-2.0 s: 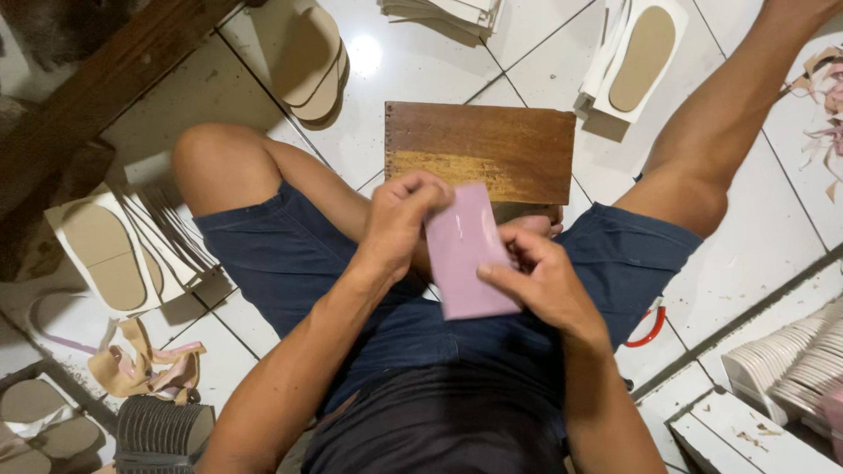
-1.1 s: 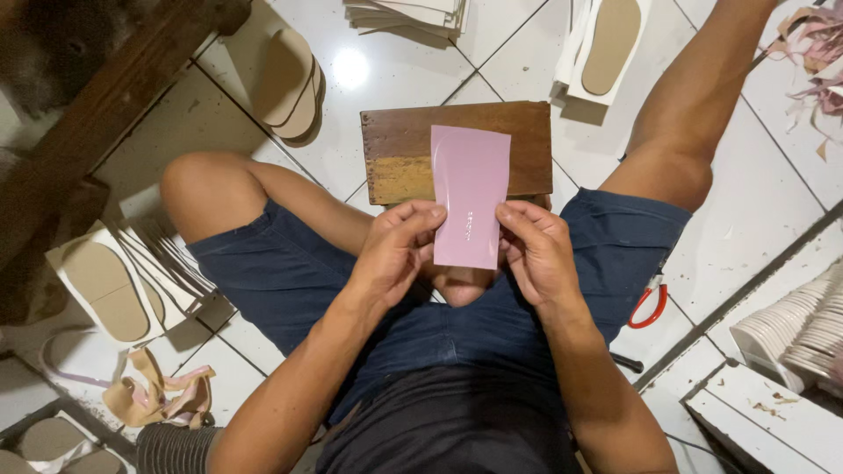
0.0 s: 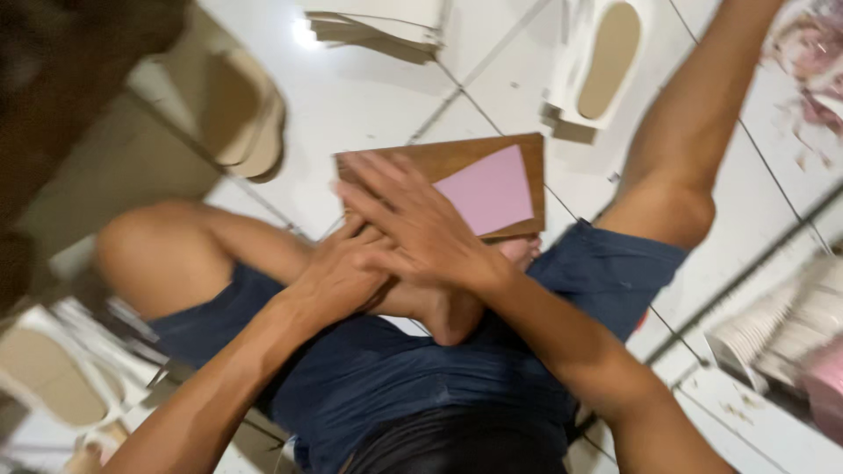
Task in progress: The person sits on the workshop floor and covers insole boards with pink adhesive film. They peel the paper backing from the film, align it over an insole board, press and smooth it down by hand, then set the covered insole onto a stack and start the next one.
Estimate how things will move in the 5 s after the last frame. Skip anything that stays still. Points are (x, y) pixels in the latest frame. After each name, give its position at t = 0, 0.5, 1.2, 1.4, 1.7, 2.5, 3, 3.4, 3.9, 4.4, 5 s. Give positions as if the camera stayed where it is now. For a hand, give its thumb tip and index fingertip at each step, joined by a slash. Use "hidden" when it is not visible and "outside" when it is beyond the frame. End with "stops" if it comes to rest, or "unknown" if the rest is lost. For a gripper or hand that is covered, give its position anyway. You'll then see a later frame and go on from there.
pink film sheet with tan insole attached: (482, 194) (472, 190) (459, 212) (470, 206) (490, 191) (491, 216) (612, 45) stops
pink film sheet with white back: (375, 13) (375, 13) (375, 13) (375, 13) (375, 13) (375, 13) (375, 13) (375, 13) (375, 13) (375, 13) outside
tan insole board: (234, 107) (234, 107) (234, 107) (234, 107) (234, 107) (234, 107) (234, 107) (239, 86) (245, 60) (288, 95) (300, 109)
left hand: (390, 272)/(416, 243) (401, 260)/(431, 215) (416, 237)/(423, 232) (425, 249)/(432, 237) (456, 267)/(462, 252) (438, 261)/(446, 236) (410, 232)/(419, 216) (301, 84)/(271, 44) (290, 84)/(239, 36) (305, 52)/(287, 22) (319, 62)/(317, 47)
right hand: (355, 263)/(338, 182) (569, 140)/(544, 107) (487, 246)/(479, 240) (496, 237)/(489, 231) (509, 237)/(503, 226) (503, 249)/(505, 234) (593, 104)/(642, 57) (559, 130)/(564, 114) (503, 49)/(504, 26) (371, 15)/outside outside

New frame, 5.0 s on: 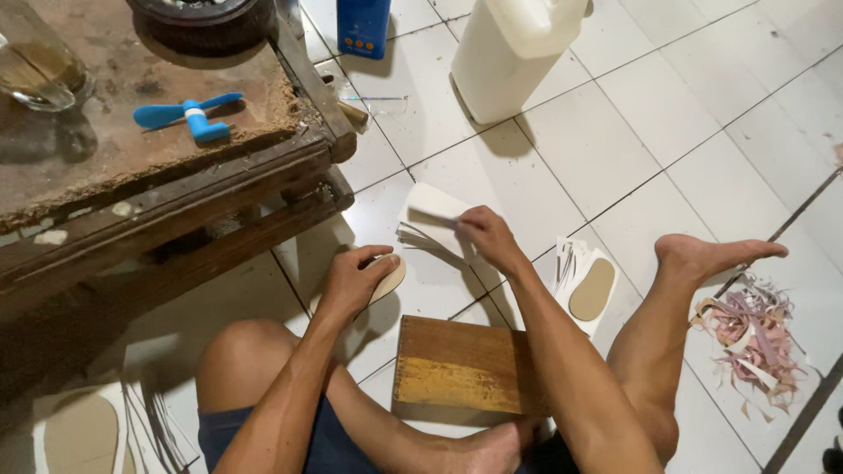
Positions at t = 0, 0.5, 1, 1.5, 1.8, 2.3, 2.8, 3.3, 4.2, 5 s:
pink film sheet with white back: (439, 207) (484, 283) (474, 370) (489, 367) (489, 367) (489, 367) (489, 369) (518, 437) outside outside
tan insole board: (382, 276) (409, 319) (373, 388) (459, 392) (465, 370) (468, 370) (470, 362) hidden hidden hidden
left hand: (403, 252)/(399, 242) (425, 293)/(441, 274) (376, 349)/(389, 329) (420, 389)/(410, 382) (424, 375)/(419, 386) (430, 377)/(420, 392) (452, 397)/(432, 371) (487, 454)/(491, 436) (457, 416)/(462, 418) (466, 420)/(463, 400)
right hand: (438, 209)/(434, 206) (512, 293)/(504, 273) (469, 397)/(471, 373) (489, 422)/(495, 399) (500, 393)/(509, 369) (501, 390)/(511, 370) (518, 389)/(519, 365) (532, 415)/(524, 404) (516, 431)/(507, 429) (487, 441)/(486, 432)

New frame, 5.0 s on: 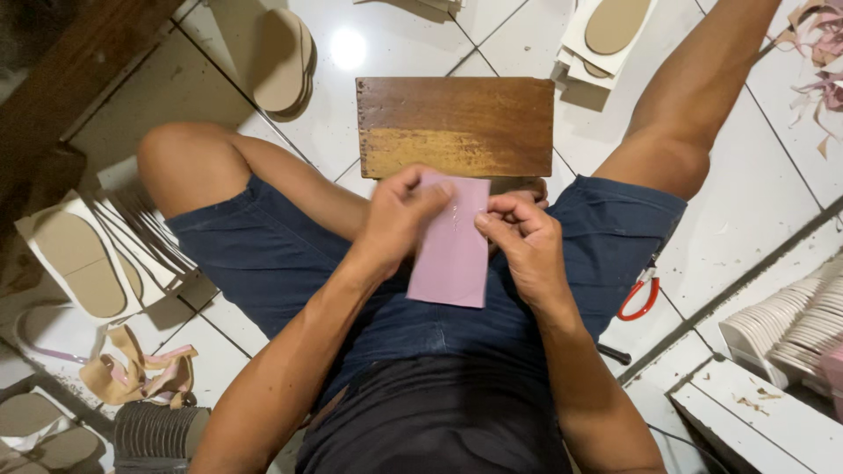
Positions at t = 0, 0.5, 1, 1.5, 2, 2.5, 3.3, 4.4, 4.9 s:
pink film sheet with white back: (452, 241) (449, 257) (463, 181) (462, 142) (471, 131) (480, 166) (467, 224) (472, 238) (471, 245)
tan insole board: hidden (463, 200) hidden hidden hidden (477, 172) (467, 226) hidden hidden
left hand: (455, 198)/(453, 181) (463, 241)/(463, 183) (422, 177)/(395, 148) (420, 228)/(437, 192) (416, 211)/(440, 171) (451, 223)/(449, 199) (454, 232)/(457, 200) (443, 218)/(449, 218) (445, 219)/(453, 216)
right hand: (482, 217)/(481, 210) (478, 232)/(482, 220) (505, 179)/(515, 161) (442, 147)/(456, 117) (455, 83)/(452, 35) (506, 194)/(494, 189) (509, 214)/(502, 216) (511, 213)/(505, 216) (509, 217)/(502, 223)

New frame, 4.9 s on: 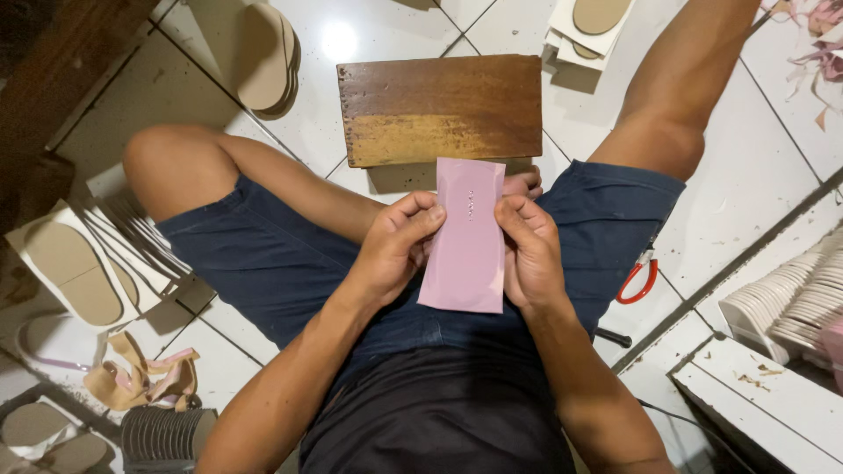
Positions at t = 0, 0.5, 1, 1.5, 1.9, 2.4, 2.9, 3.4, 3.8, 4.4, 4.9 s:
pink film sheet with white back: (466, 236) (470, 188) (461, 193) (633, 29) (603, 3) stops
tan insole board: hidden (470, 191) (461, 196) (623, 37) (603, 3) stops
pink film sheet with white back: outside outside outside outside outside outside outside outside outside (449, 124) (455, 126)
tan insole board: (261, 58) (261, 58) (261, 58) (261, 58) (261, 58) (270, 40) (297, 61) (316, 71) (340, 89) (367, 182) (460, 138)
left hand: (439, 211)/(447, 207) (424, 220)/(426, 188) (434, 221)/(439, 205) (418, 209)/(425, 191) (401, 196)/(408, 186) (281, 12)/outside (276, 18)/(271, 3) outside (346, 22)/(354, 3) (357, 141)/(363, 126) (412, 133)/(405, 150)
right hand: (504, 205)/(497, 212) (500, 211)/(491, 208) (478, 220)/(474, 214) (621, 104)/(615, 106) (564, 60)/(598, 15) (522, 113)/(535, 90) (429, 24)/outside (362, 3)/outside outside (458, 183)/(457, 149) (509, 149)/(520, 127)

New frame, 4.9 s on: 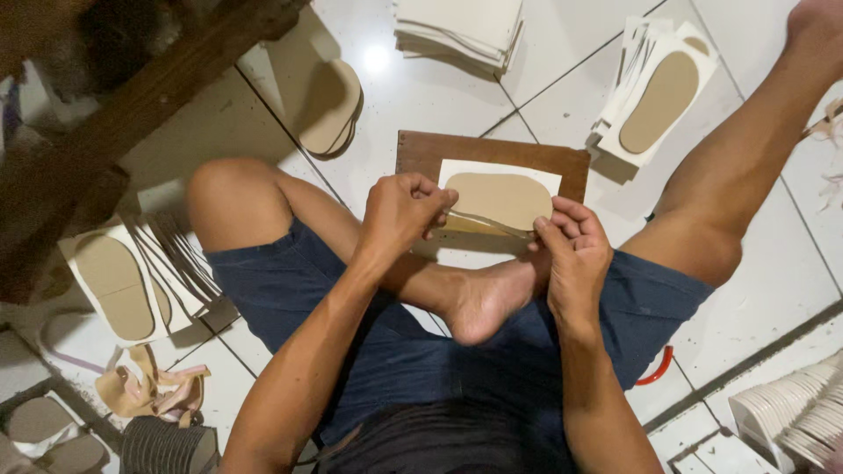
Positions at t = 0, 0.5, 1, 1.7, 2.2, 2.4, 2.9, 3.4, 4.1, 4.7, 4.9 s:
pink film sheet with white back: (501, 195) (501, 195) (487, 202) (494, 310) (490, 283) (494, 291) (493, 278) (497, 285) (484, 311) (497, 232) (502, 243)
tan insole board: (498, 203) (490, 198) (483, 200) (498, 217) (509, 230) (509, 227) hidden hidden hidden hidden hidden
left hand: (452, 192)/(442, 204) (447, 192)/(437, 205) (470, 259)/(464, 263) (457, 266)/(461, 263) (478, 301)/(481, 259) (478, 306)/(485, 261) (478, 293)/(483, 251) (480, 304)/(485, 257) (472, 247)/(473, 249) (470, 270)/(460, 241) (478, 284)/(474, 251)
right hand: (543, 220)/(555, 200) (526, 220)/(542, 204) (502, 242)/(508, 207) (529, 272)/(523, 271) (515, 273)/(526, 272) (520, 277)/(531, 275) (514, 268)/(527, 258) (520, 268)/(528, 262) (497, 290)/(501, 286) (526, 256)/(552, 218) (518, 260)/(535, 231)

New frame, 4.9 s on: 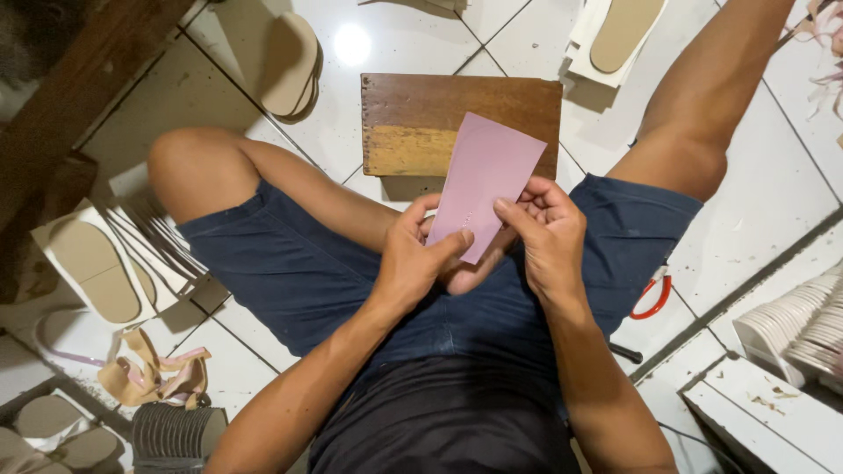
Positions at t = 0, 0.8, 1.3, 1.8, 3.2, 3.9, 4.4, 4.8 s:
pink film sheet with white back: (483, 186) (475, 177) (480, 182) (486, 159) (471, 179) (503, 154) (466, 226) (476, 199)
tan insole board: hidden hidden hidden hidden hidden hidden (465, 228) (475, 200)
left hand: (466, 232)/(458, 201) (463, 229)/(460, 204) (453, 224)/(454, 206) (444, 220)/(446, 178) (439, 195)/(444, 193) (460, 229)/(466, 225) (449, 218)/(455, 202) (434, 211)/(443, 193)
right hand: (503, 202)/(517, 172) (497, 211)/(504, 212) (503, 211)/(500, 212) (484, 216)/(470, 209) (498, 211)/(491, 212) (519, 201)/(509, 202) (513, 219)/(513, 192) (504, 228)/(503, 209)

